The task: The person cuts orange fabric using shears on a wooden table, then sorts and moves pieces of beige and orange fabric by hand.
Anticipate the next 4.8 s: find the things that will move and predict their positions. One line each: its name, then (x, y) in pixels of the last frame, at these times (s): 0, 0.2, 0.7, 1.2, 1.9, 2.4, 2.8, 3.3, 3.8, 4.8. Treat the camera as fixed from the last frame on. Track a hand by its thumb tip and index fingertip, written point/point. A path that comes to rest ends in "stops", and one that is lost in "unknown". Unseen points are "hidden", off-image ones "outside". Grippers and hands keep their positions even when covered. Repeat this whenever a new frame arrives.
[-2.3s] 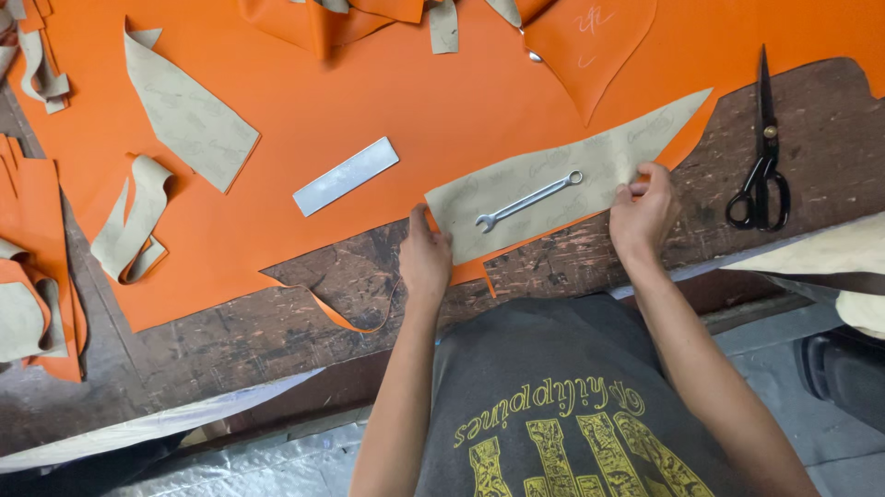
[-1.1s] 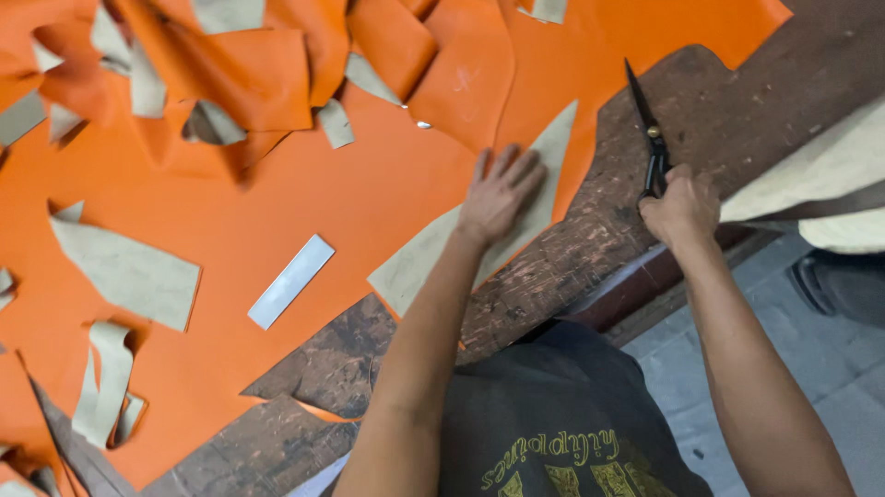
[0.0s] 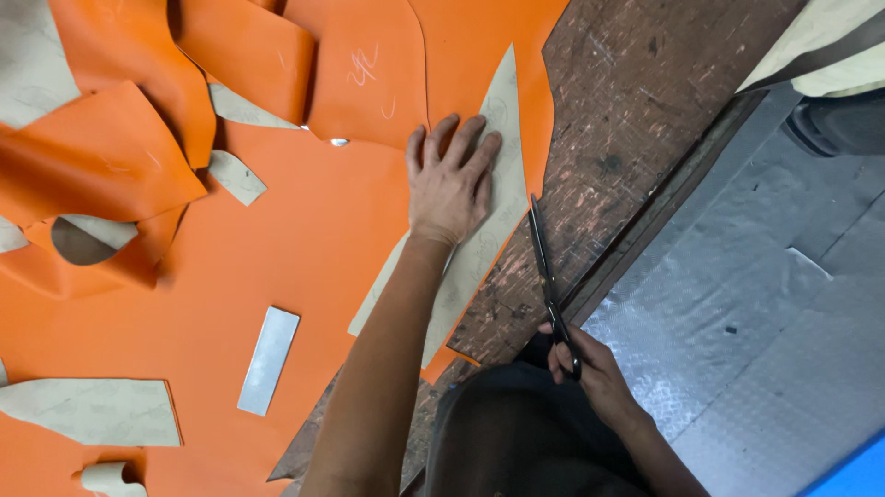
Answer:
black shears: (550, 297) (551, 297) (549, 294) (548, 284) (544, 281) (539, 276) (536, 272) (534, 266) (537, 261) (526, 210)
right hand: (558, 348)/(541, 332) (559, 346)/(543, 329) (553, 343)/(540, 323) (549, 330)/(536, 317) (548, 329)/(535, 313) (544, 326)/(530, 310) (542, 323)/(529, 307) (541, 317)/(526, 303) (540, 312)/(529, 297) (532, 267)/(519, 258)

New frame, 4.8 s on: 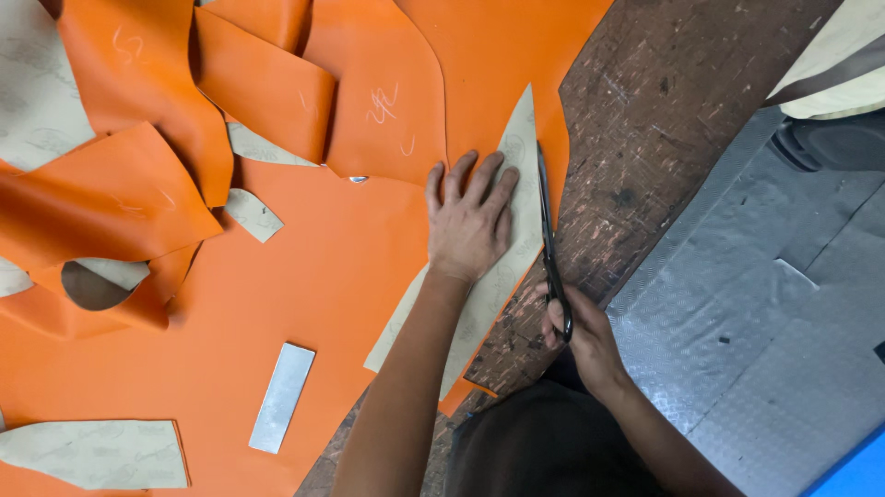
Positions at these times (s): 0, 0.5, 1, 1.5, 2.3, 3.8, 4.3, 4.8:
black shears: (549, 248) (548, 224) (546, 206) (546, 199) (570, 239) (562, 195) (617, 159) outside
left hand: (505, 209)/(513, 172) (504, 211)/(513, 173) (504, 209)/(512, 172) (504, 210)/(512, 172) (508, 209)/(516, 166) (532, 167)/(532, 115) (542, 158)/(536, 111) (546, 168)/(529, 120)
right hand: (553, 302)/(536, 290) (552, 278)/(534, 267) (551, 261)/(534, 253) (549, 256)/(534, 248) (588, 291)/(565, 289) (573, 243)/(554, 238) (655, 195)/(627, 203) outside

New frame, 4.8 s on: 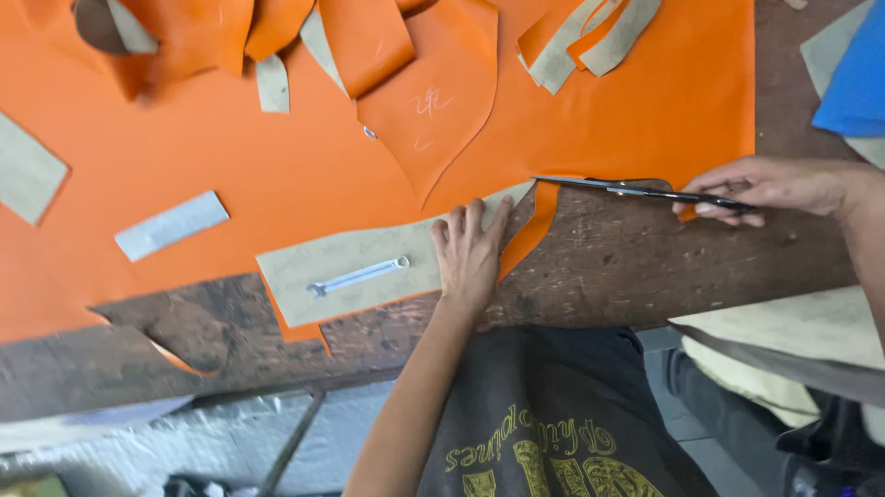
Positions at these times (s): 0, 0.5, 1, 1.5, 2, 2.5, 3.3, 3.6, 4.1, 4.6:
black shears: (636, 191) (634, 150) (624, 152) (609, 159) (592, 160) (571, 165) (527, 187) (522, 191) (486, 210) (465, 215)
left hand: (490, 237)/(506, 198) (496, 243)/(506, 202) (499, 243)/(507, 202) (495, 250)/(500, 209) (483, 255)/(480, 226) (468, 258)/(461, 233) (435, 270)/(378, 245) (436, 270)/(376, 243) (434, 269)/(374, 245) (434, 272)/(355, 253)
right hand: (704, 209)/(680, 208) (701, 149)/(680, 153) (690, 148)/(676, 151) (670, 160)/(657, 162) (650, 161)/(632, 162) (632, 160)/(617, 159) (583, 184)/(563, 184) (577, 193)/(564, 197) (544, 213)/(528, 218) (521, 222)/(521, 228)

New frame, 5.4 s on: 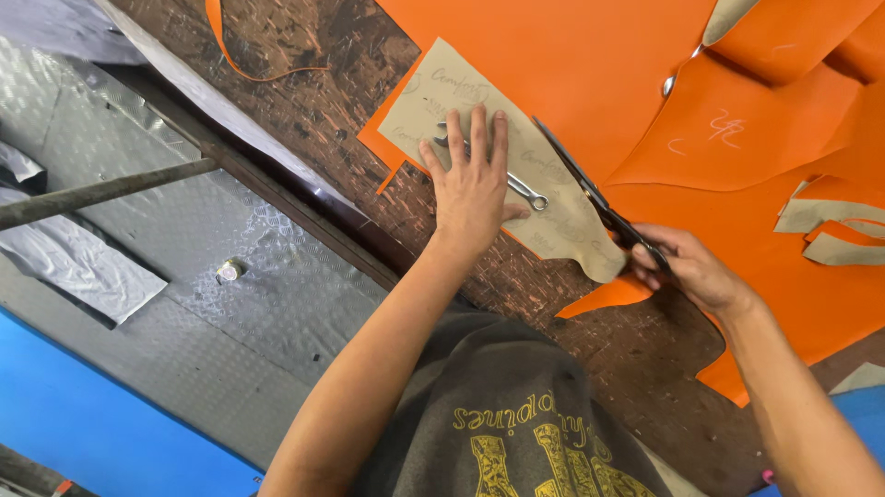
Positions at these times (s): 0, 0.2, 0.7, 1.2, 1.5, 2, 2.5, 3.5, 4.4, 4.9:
black shears: (599, 200) (596, 195) (584, 169) (560, 143) (543, 128) (533, 116) (654, 229) (603, 301) (601, 301) (595, 301)
left hand: (524, 219)/(496, 115) (523, 221)/(494, 116) (521, 216)/(492, 120) (487, 186)/(469, 98) (487, 184)/(471, 97) (489, 185)/(472, 98) (488, 187)/(473, 100) (524, 232)/(510, 139) stops
right hand: (638, 253)/(616, 245) (633, 245)/(612, 243) (622, 218)/(605, 214) (598, 195)/(581, 191) (585, 174)/(566, 173) (571, 160)/(555, 158) (701, 289)/(671, 271) (649, 346)/(622, 333) (656, 352)/(618, 330) (641, 351)/(617, 338)

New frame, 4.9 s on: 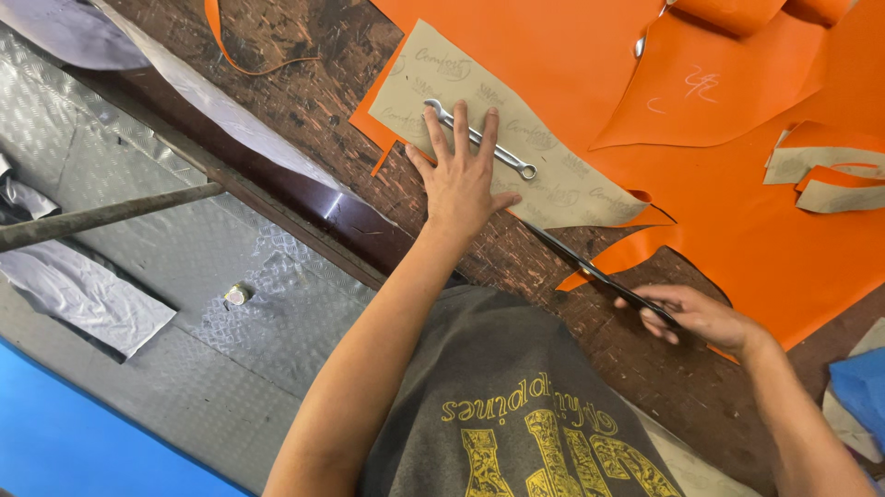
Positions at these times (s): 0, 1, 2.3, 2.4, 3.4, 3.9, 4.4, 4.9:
black shears: (595, 272) (595, 270) (564, 252) (563, 250) (541, 234) (527, 224) (512, 213) (491, 202)
left hand: (519, 204)/(495, 110) (520, 209)/(492, 110) (444, 149)/(415, 96) (442, 149)/(414, 94) (442, 147)/(413, 86) (412, 115)/(408, 78) (387, 87)/(403, 73) (384, 86)/(403, 68)
right hand: (645, 316)/(620, 308) (649, 315)/(620, 300) (607, 290)/(587, 285) (605, 291)/(588, 285) (581, 271)/(563, 266) (569, 259)/(556, 254) (553, 248)/(536, 247) (529, 239)/(516, 236)

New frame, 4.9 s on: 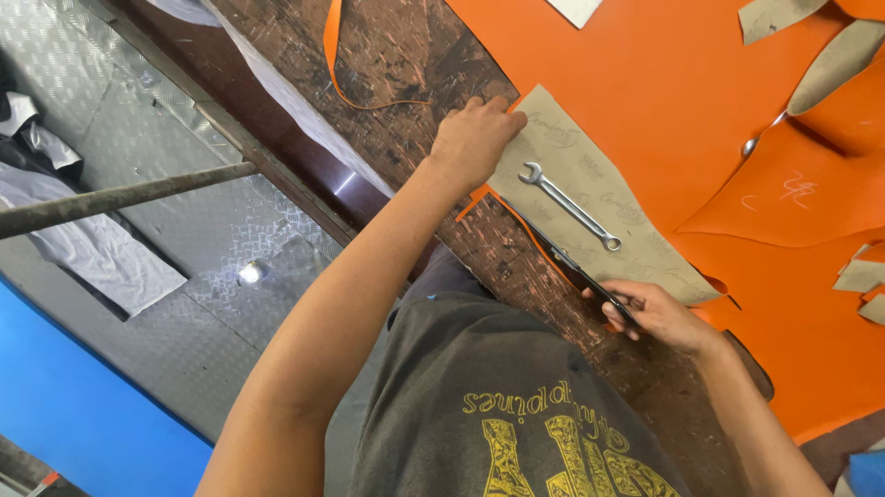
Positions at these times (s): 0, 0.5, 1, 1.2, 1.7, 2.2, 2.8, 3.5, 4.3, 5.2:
black shears: (567, 261) (554, 248) (535, 233) (524, 221) (542, 328) (569, 319) (446, 263) (413, 220) (424, 208) (445, 184)
thin orange fabric offcut: (501, 202) (501, 202) (501, 202) (501, 202) (492, 251) (414, 223) hidden hidden hidden hidden
left hand: (491, 141)/(513, 127) (498, 126)/(502, 124) (488, 122)/(502, 120) (486, 121)/(503, 117) (485, 238)/(494, 206) (374, 238)/(381, 230) (491, 104)/(512, 96) (511, 136)/(552, 133) (532, 123)/(551, 127) (555, 94)/(566, 106)
right hand: (602, 306)/(586, 297) (589, 293)/(572, 288) (567, 277)/(552, 272) (555, 266)/(540, 261) (582, 368)/(567, 351) (582, 373)/(572, 357) (429, 316)/(424, 299) (372, 251)/(380, 236) (388, 240)/(392, 224) (409, 214)/(412, 197)

